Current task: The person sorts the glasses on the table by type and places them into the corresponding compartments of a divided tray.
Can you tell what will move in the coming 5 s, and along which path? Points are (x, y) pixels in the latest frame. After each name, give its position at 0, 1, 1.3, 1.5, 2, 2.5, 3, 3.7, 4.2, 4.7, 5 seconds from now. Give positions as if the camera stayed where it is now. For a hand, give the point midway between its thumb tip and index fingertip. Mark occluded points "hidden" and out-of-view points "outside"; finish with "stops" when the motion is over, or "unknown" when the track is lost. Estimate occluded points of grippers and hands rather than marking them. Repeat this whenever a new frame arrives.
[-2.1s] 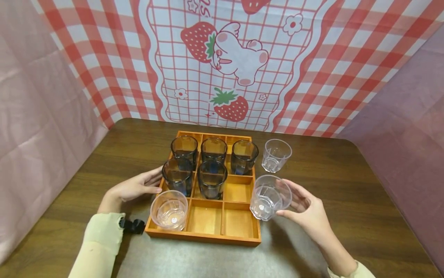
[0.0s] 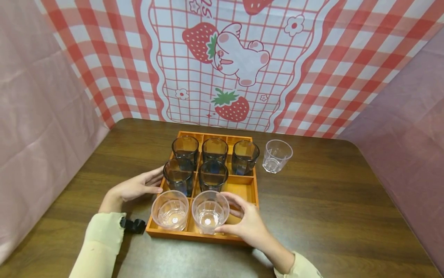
clear faceted glass: (277, 156) (277, 156) (277, 156) (277, 156) (277, 156) (277, 156) (277, 156) (277, 156) (280, 162) (282, 178) (279, 186)
right hand: (223, 210) (234, 206) (254, 194) (267, 190) (289, 178) (291, 165) (290, 157) (287, 155) (293, 161) (297, 177) (293, 184)

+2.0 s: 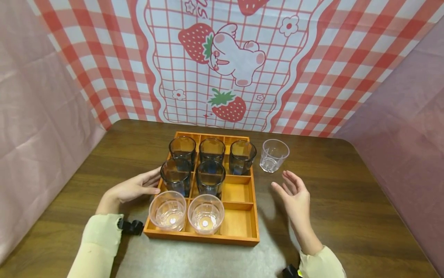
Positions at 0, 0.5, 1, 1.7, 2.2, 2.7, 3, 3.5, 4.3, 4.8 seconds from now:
clear faceted glass: (274, 155) (274, 155) (274, 155) (274, 156) (277, 161) (279, 177) (275, 184) (256, 196) (245, 210) (242, 214)
right hand: (285, 177) (288, 164) (287, 156) (284, 154) (289, 160) (293, 176) (290, 183) (271, 194) (260, 209) (257, 213)

